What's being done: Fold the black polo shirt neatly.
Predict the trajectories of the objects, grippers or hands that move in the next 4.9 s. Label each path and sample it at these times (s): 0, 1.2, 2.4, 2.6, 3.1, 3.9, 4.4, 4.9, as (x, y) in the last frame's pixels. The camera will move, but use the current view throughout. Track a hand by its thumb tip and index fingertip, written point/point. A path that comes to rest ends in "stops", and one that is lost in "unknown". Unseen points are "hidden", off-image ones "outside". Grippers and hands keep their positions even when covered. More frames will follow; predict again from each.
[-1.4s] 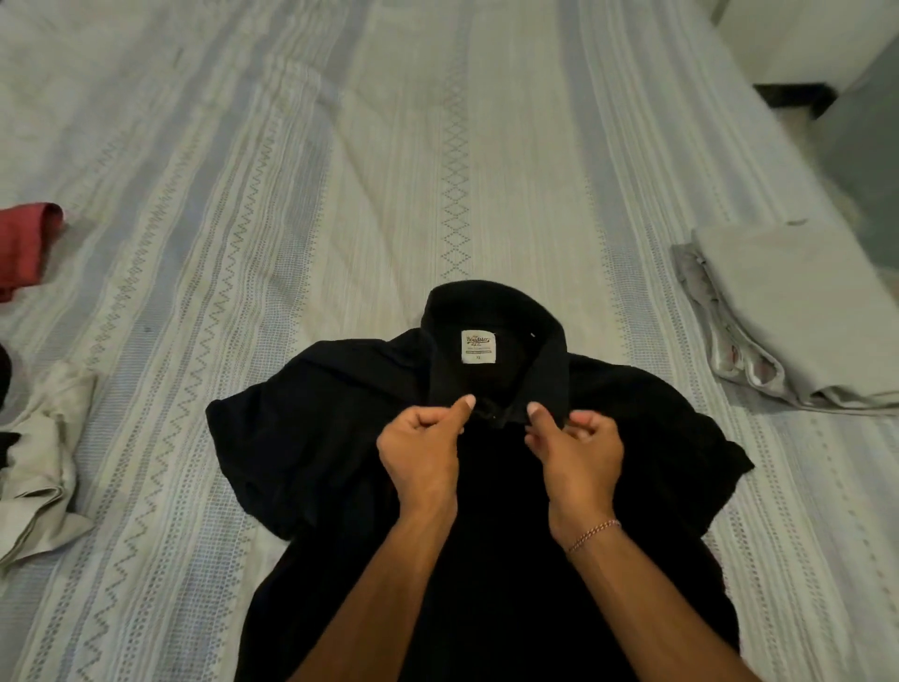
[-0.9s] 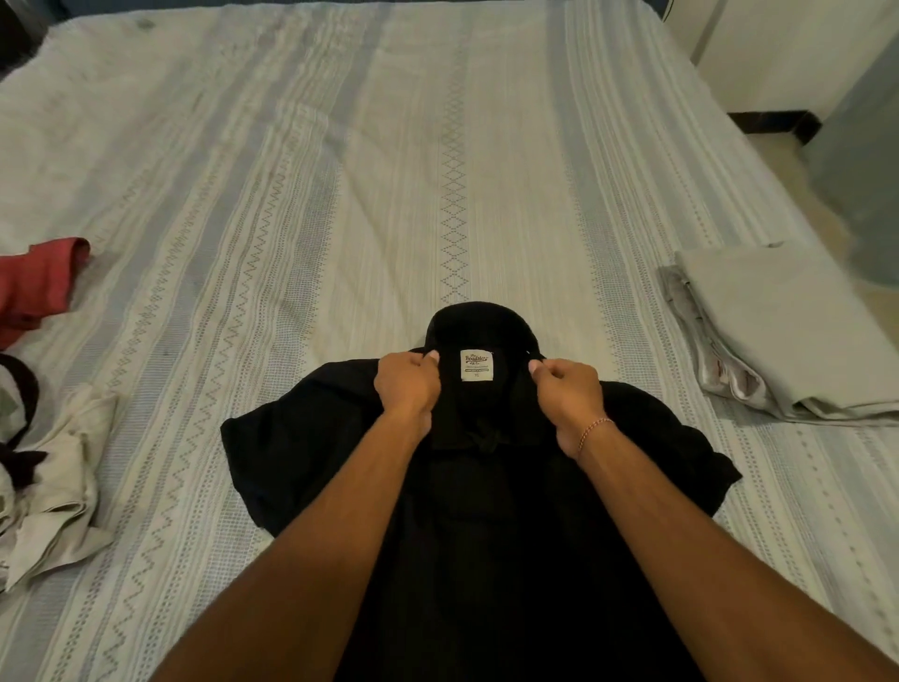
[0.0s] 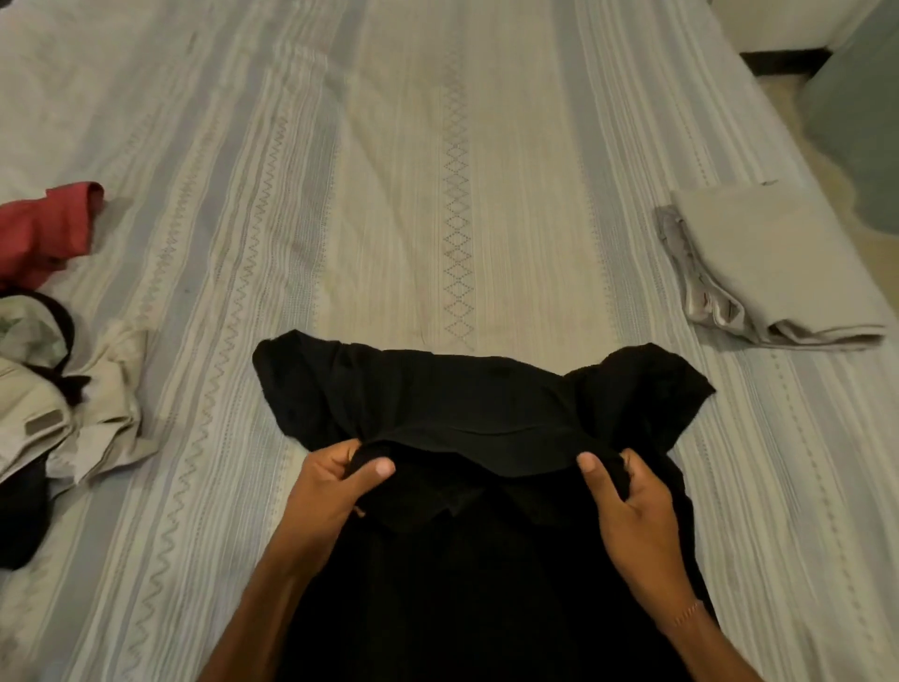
black polo shirt: (489, 570) (505, 663) (465, 663) (475, 658) (474, 672) (506, 653) (497, 649) (493, 642)
left hand: (404, 463)/(387, 477) (431, 484)/(400, 527) (422, 410)/(438, 418) (421, 406)/(434, 414) (481, 440)/(453, 436) (535, 467)/(527, 455) (522, 424)/(507, 419) (524, 408)/(493, 388)
right hand: (581, 459)/(594, 489) (528, 456)/(538, 496) (500, 563)/(493, 564) (525, 584)/(503, 568) (476, 625)/(467, 568) (597, 476)/(583, 463) (567, 508)/(585, 489) (556, 490)/(577, 511)

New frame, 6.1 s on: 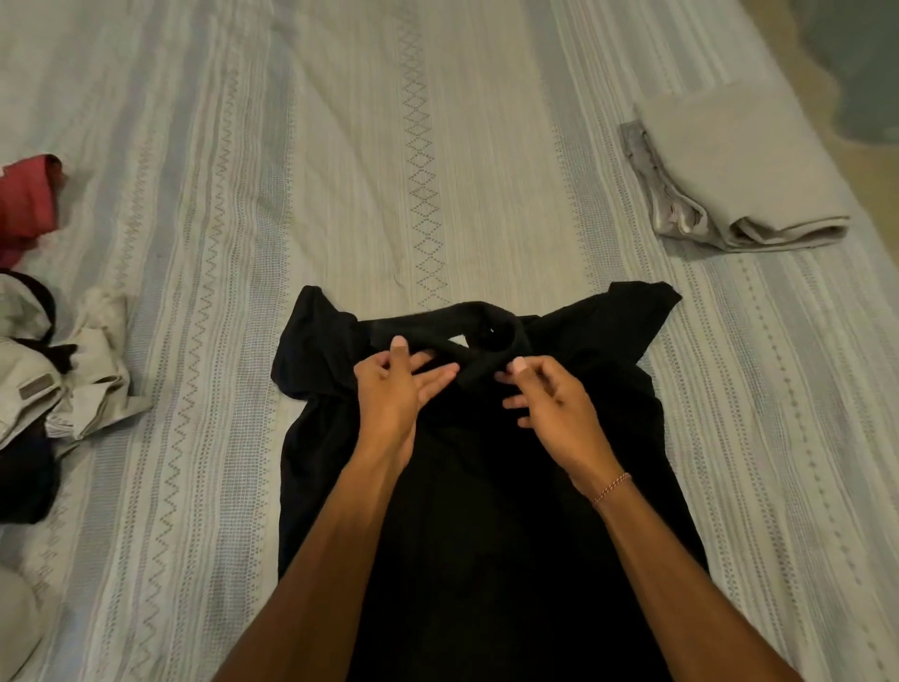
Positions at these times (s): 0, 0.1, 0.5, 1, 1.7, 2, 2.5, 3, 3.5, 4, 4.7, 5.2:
black polo shirt: (485, 527) (483, 518) (489, 505) (484, 511) (489, 508) (488, 507) (484, 503) (483, 503) (480, 499) (478, 503) (480, 504) (479, 512)
left hand: (398, 339)/(414, 349) (412, 345)/(399, 340) (500, 356)/(497, 399) (508, 359)/(515, 361) (467, 358)/(474, 346) (472, 350)/(478, 315) (466, 309)/(459, 324) (482, 331)/(483, 331) (488, 331)/(490, 330) (479, 358)/(484, 339) (474, 364)/(470, 334) (470, 371)/(472, 342)
right hand: (512, 366)/(504, 372) (519, 370)/(519, 349) (526, 334)/(536, 343) (509, 365)/(504, 347) (496, 367)/(493, 333) (499, 366)/(497, 359) (496, 361)/(495, 352) (495, 348)/(496, 338) (492, 348)/(496, 338) (487, 352)/(489, 353) (487, 355)/(489, 357) (479, 364)/(478, 353)

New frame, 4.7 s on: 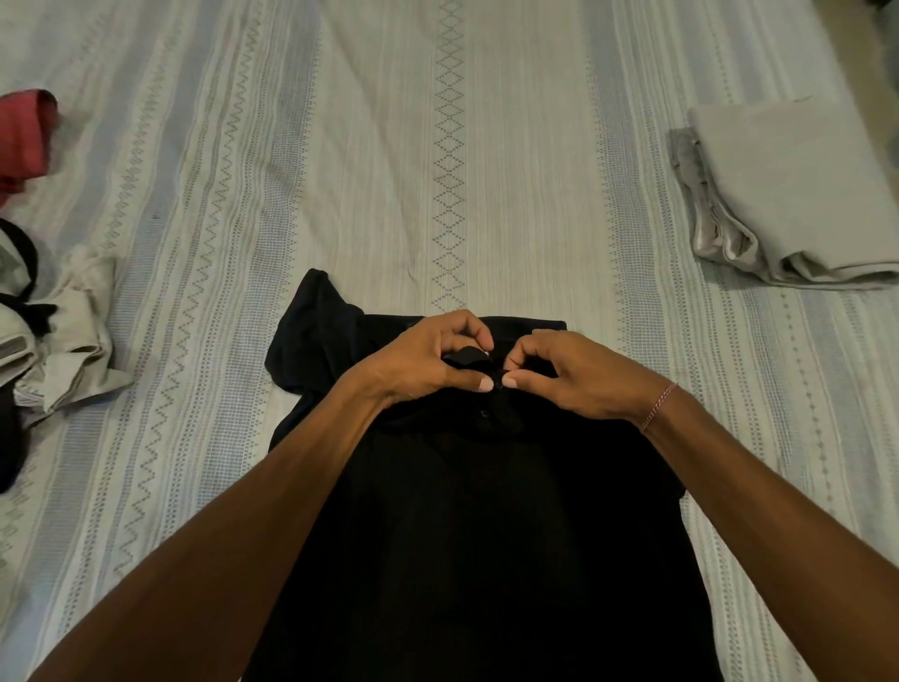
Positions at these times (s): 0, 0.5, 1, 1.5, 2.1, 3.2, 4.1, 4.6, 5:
black polo shirt: (480, 541) (478, 552) (478, 557) (482, 564) (407, 582) hidden hidden hidden hidden
left hand: (489, 385)/(488, 351) (484, 393)/(489, 360) (487, 417)/(488, 372) (559, 347)/(549, 402) (428, 367)/(440, 373) unknown
right hand: (505, 377)/(506, 379) (495, 386)/(495, 373) (539, 328)/(533, 330) (556, 368)/(559, 385) (518, 352)/(503, 330) unknown

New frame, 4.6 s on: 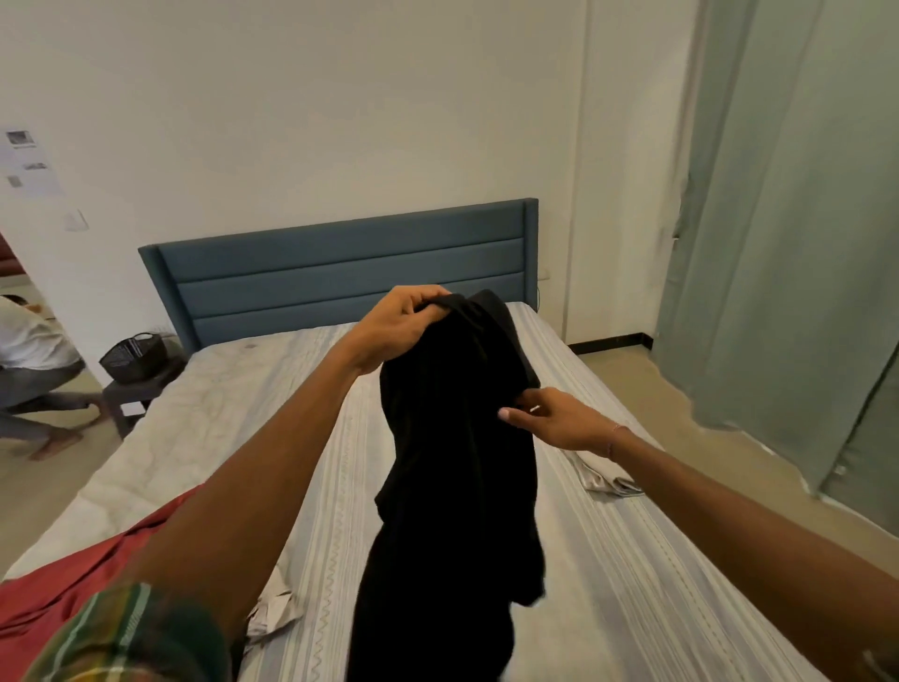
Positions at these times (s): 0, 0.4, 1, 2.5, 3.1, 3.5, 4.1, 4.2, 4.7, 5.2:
black polo shirt: (452, 485) (445, 460) (497, 467) (706, 663) (547, 586) (511, 566) (511, 573) (511, 574) (517, 598) (513, 583)
left hand: (444, 304)/(462, 314) (416, 283)/(443, 275) (326, 352)/(343, 357) (356, 378)/(321, 383) (396, 446)/(380, 457) (417, 487)/(407, 485) (420, 485)/(413, 490) (419, 485)/(415, 487) (418, 506)/(404, 512) (375, 538)/(369, 552)
right hand: (503, 413)/(506, 415) (515, 383)/(506, 376) (555, 275)/(561, 284) (818, 303)/(832, 315) (610, 401)/(627, 410) (558, 446)/(569, 453) (558, 464)/(564, 471) (559, 466)/(565, 474) (546, 493)/(551, 480) (426, 540)/(421, 528)

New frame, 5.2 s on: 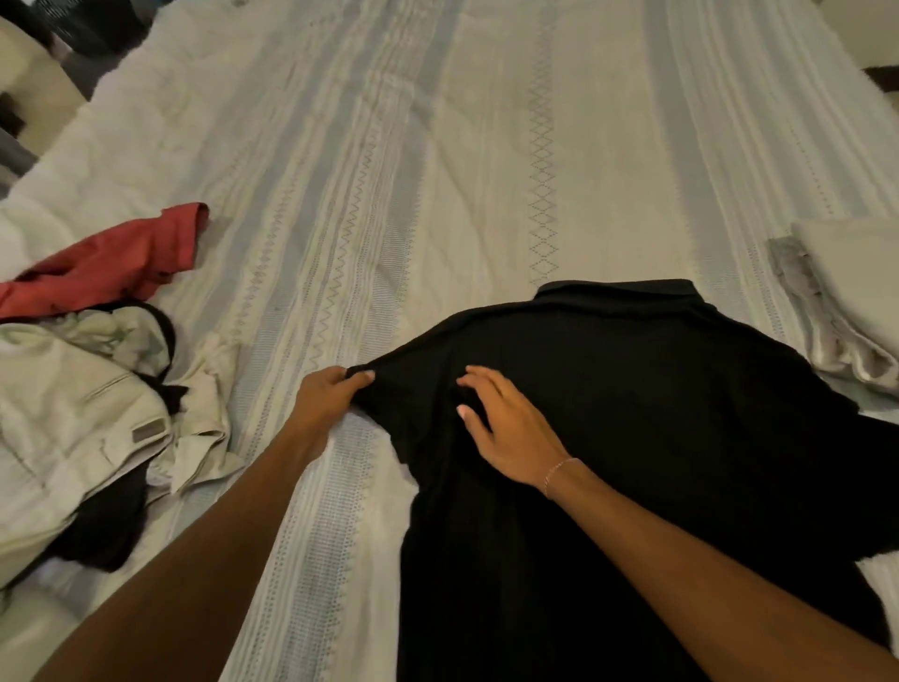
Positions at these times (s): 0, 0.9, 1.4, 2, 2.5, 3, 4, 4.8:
black polo shirt: (618, 520) (587, 507) (593, 513) (598, 537) (612, 503) (607, 498) (620, 541) (637, 655)
left hand: (373, 373)/(362, 393) (350, 359)/(353, 363) (339, 358)/(341, 388) (467, 376)/(441, 354) (781, 417)/(757, 367) (852, 435)/(798, 357) (819, 474)/(769, 413) outside/(802, 678)
right hand: (463, 406)/(459, 377) (392, 385)/(415, 350) (386, 397)/(418, 339) (672, 435)/(691, 412) (869, 433)/(857, 444) outside outside outside

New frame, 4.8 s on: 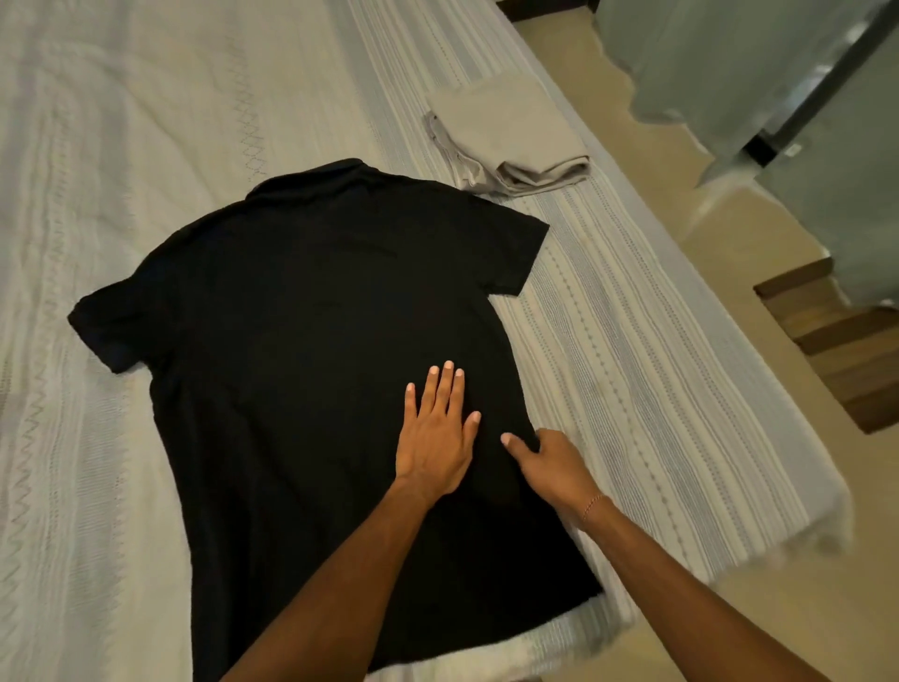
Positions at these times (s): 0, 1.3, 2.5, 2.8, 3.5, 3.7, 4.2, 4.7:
left hand: (474, 410)/(456, 370) (198, 630)/(194, 669) outside outside (271, 656)/(206, 598) (362, 588)/(328, 513) (315, 458)/(273, 410) (308, 346)/(263, 319)
right hand: (500, 438)/(511, 452) (332, 674)/(310, 632) (545, 550)/(581, 564) (588, 531)/(606, 552) (487, 530)/(506, 485) (387, 567)/(389, 500) (379, 419)/(392, 370) (379, 309)/(388, 271)

